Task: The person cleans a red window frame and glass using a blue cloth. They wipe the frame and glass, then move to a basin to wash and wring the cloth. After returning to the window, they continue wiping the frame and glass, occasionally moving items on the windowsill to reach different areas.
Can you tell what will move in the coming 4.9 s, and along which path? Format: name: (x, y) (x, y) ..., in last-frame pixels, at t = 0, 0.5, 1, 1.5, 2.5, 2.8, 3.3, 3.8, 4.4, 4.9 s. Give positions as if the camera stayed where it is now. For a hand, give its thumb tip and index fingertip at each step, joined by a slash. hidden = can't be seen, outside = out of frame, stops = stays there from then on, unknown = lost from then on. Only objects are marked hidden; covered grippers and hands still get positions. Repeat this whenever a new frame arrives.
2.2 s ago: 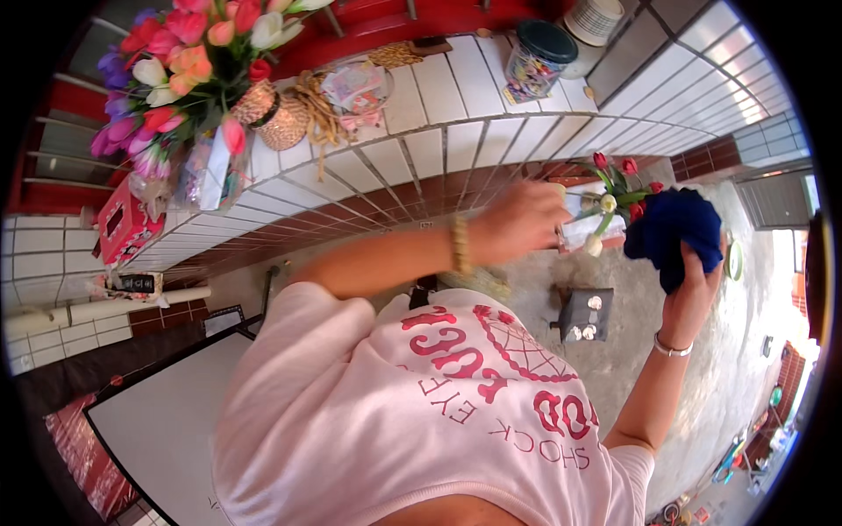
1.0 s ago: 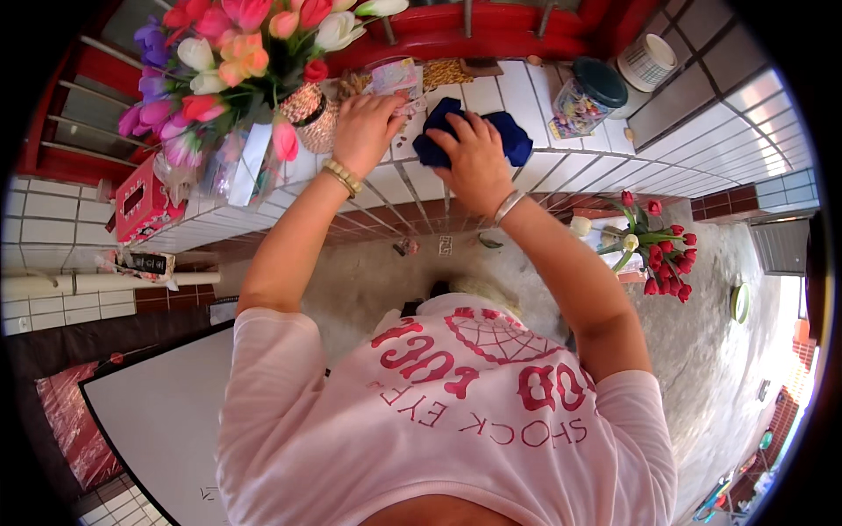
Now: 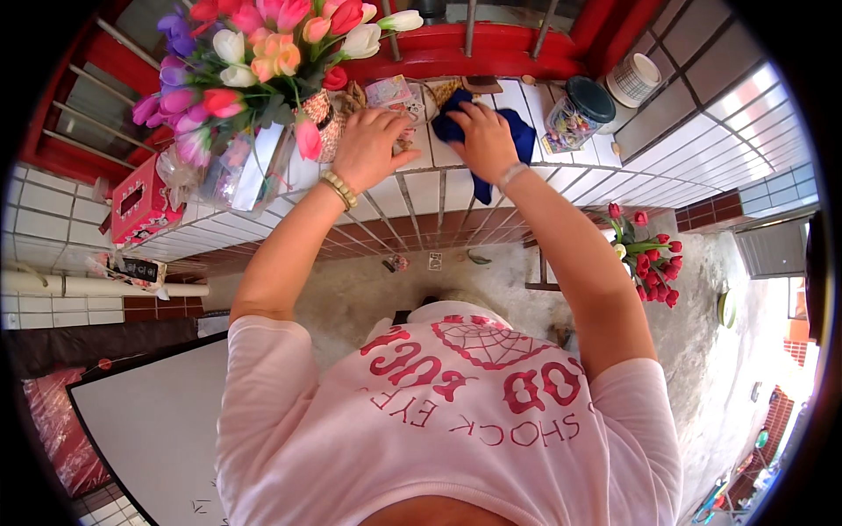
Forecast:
small clear plastic wrapper: hidden hidden hidden hidden hidden (412, 92) (419, 67) (425, 115) (235, 186) hidden
yellow patterned packet: (445, 91) (445, 91) (445, 94) (416, 95) stops
left hand: (412, 146)/(408, 121) (406, 141)/(405, 124) (404, 136)/(397, 124) (401, 136)/(394, 123) (408, 139)/(397, 125) (404, 136)/(392, 126) (403, 136)/(393, 125) (414, 144)/(408, 121) (411, 133)/(410, 129) (405, 137)/(402, 126)
right hand: (452, 143)/(451, 114) (494, 139)/(494, 106) (451, 123)/(457, 99) (441, 124)/(441, 101) (433, 88)/(428, 82) (411, 95)/(408, 83) (429, 63)/(435, 61) (443, 110)/(438, 105) (237, 176)/(245, 149) (434, 144)/(423, 123)

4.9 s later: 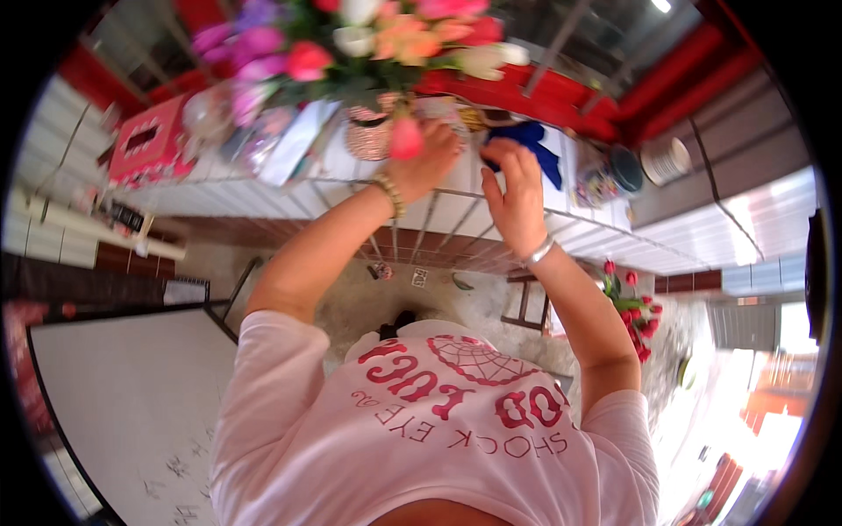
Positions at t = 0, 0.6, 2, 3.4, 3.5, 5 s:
blue cloth: (526, 145) (531, 147) (581, 182) (603, 273) (572, 241) (586, 165)
clear jar with dark green lid: (609, 176) (609, 176) (609, 176) (609, 176) (609, 176) (613, 267)
left hand: (452, 155)/(453, 143) (458, 161)/(463, 143) (508, 180)/(521, 175) (597, 295)/(604, 262) (580, 240)/(582, 237) (588, 170)/(600, 163)
right hand: (489, 173)/(489, 150) (520, 170)/(516, 149) (594, 199)/(598, 183) (597, 317)/(613, 288) (600, 274)/(621, 246) (592, 279)/(621, 267)

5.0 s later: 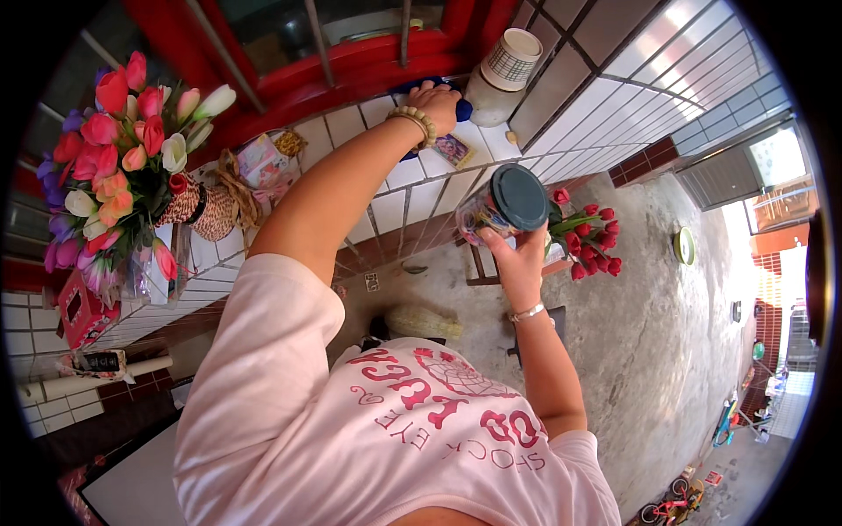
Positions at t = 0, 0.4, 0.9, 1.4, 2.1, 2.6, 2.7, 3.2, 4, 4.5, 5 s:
blue cloth: (441, 108) (415, 118) (432, 107) (404, 118) (390, 144) stops
clear jar with dark green lid: (503, 206) (480, 194) (478, 209) (478, 172) (506, 222) (495, 216) (493, 219) (489, 221) (484, 225) stops
small blue pen cap: hidden hidden hidden hidden (450, 86) (437, 94) (439, 96) (438, 98) (442, 97) stops
left hand: (444, 112)/(457, 97) (413, 127)/(431, 106) (440, 114)/(457, 99) (385, 143)/(419, 127) (432, 90)/(442, 84) (429, 94)/(432, 87) (430, 96)/(431, 90) (432, 97)/(437, 90) (438, 97)/(440, 93) stops
right hand: (483, 232)/(517, 200) (462, 218)/(493, 186) (461, 238)/(492, 202) (469, 193)/(489, 157) (489, 248)/(515, 211) (479, 239)/(503, 206) (477, 241)/(500, 209) unknown

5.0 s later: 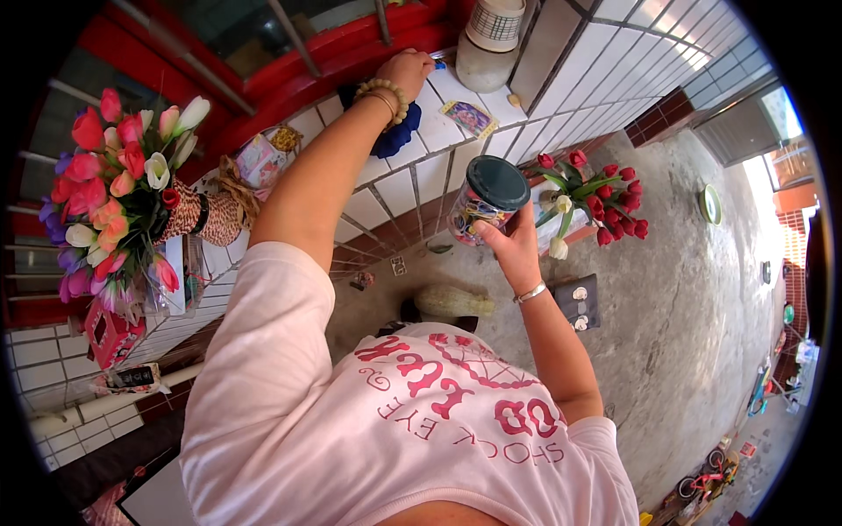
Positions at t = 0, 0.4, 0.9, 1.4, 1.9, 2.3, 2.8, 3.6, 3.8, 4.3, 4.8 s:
blue cloth: (395, 131) (395, 131) (395, 131) (395, 131) (395, 131) (395, 131) (395, 131) (395, 131) (395, 131) (390, 102) (418, 95)
clear jar with dark green lid: (488, 200) (504, 151) (450, 96) (443, 91) (443, 91) (443, 91) (443, 91) (443, 91) (443, 91) (445, 90) (472, 116)
small blue pen cap: (438, 64) (435, 56) (323, 240) (285, 329) (270, 377) hidden hidden hidden hidden hidden hidden
left hand: (431, 65)/(429, 61) (428, 56)/(426, 50) (322, 249)/(321, 238) (288, 337)/(296, 322) (274, 381)/(273, 379) outside outside (288, 387)/(278, 384) (333, 313)/(314, 291) (397, 126)/(404, 100) (416, 112)/(435, 94)
right hand: (477, 224)/(500, 188) (489, 177)/(518, 143) (440, 115)/(466, 84) (416, 172)/(419, 141) (308, 240)/(301, 227) (330, 181)/(324, 171) (332, 199)/(327, 193) (382, 199)/(376, 187) (439, 167)/(445, 144) (434, 114)/(476, 61) (467, 148)/(509, 92)

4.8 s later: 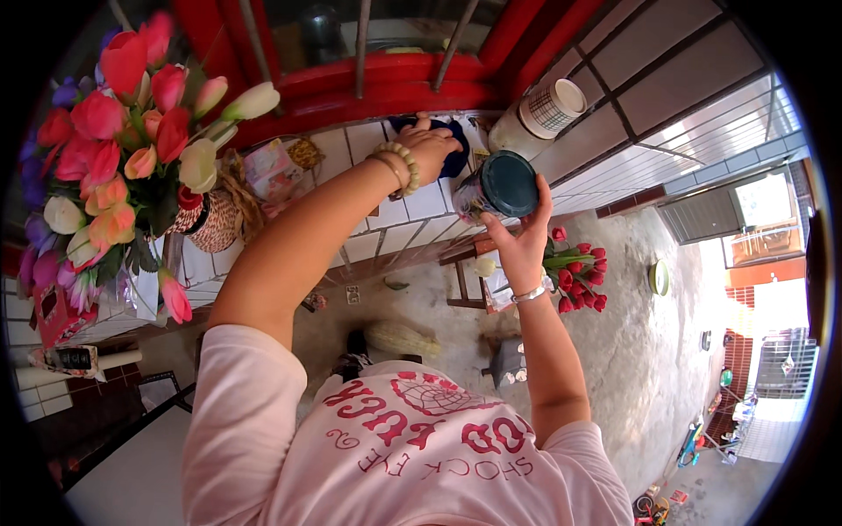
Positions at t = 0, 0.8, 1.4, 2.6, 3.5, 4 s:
blue cloth: (441, 145) (421, 145) (464, 132) (328, 159) (414, 168) (426, 176)
clear jar with dark green lid: (497, 188) (499, 188) (496, 186) (465, 110) stops
picture card with blue back: hidden hidden hidden (458, 168) (476, 171) (481, 162)
left hand: (435, 162)/(457, 149) (397, 153)/(428, 151) (455, 149)/(474, 139) (331, 145)/(322, 119) (409, 190)/(425, 168) (419, 201)/(438, 179)
right hand: (485, 217)/(536, 175) (485, 216)/(535, 174) (485, 214)/(536, 173) (450, 124)/(501, 89) (480, 193)/(487, 179) (483, 180)/(495, 172)

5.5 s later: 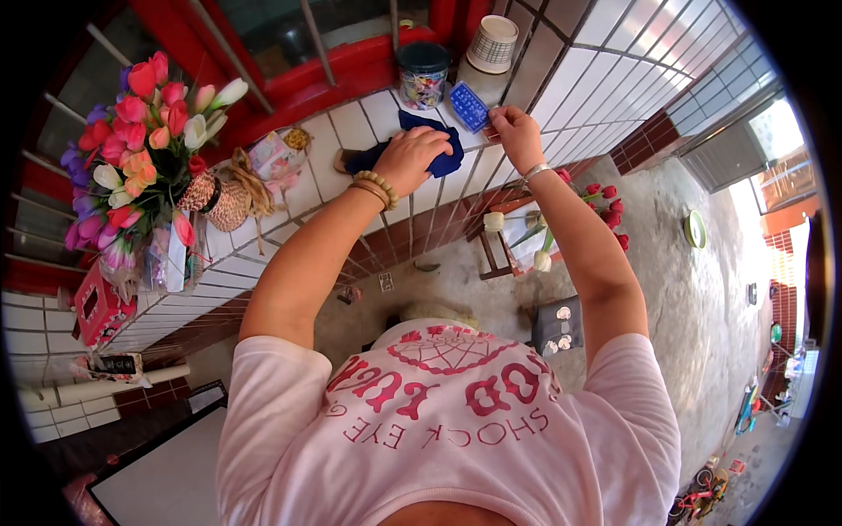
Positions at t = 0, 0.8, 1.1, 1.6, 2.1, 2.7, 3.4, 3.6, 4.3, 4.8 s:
blue cloth: (424, 145) (464, 138) (433, 143) (413, 152) (413, 149) (411, 133) (314, 67) (328, 68) (421, 86) (410, 95)
picture card with blue back: (470, 108) (516, 112) (495, 115) (461, 122) (433, 70) (435, 53) (435, 53) (435, 53) hidden hidden
left hand: (425, 171)/(447, 151) (484, 151)/(502, 135) (443, 163)/(460, 153) (410, 181)/(432, 162) (418, 180)/(436, 158) (416, 138)/(406, 112) (278, 41)/(318, 21) (313, 46)/(319, 35) (384, 13)/(409, 31) (334, 79)/(374, 63)
right hand: (490, 112)/(487, 116) (538, 121)/(539, 123) (485, 128)/(492, 127) (479, 143)/(477, 138) (460, 91)/(465, 90) (484, 92)/(487, 85) unknown

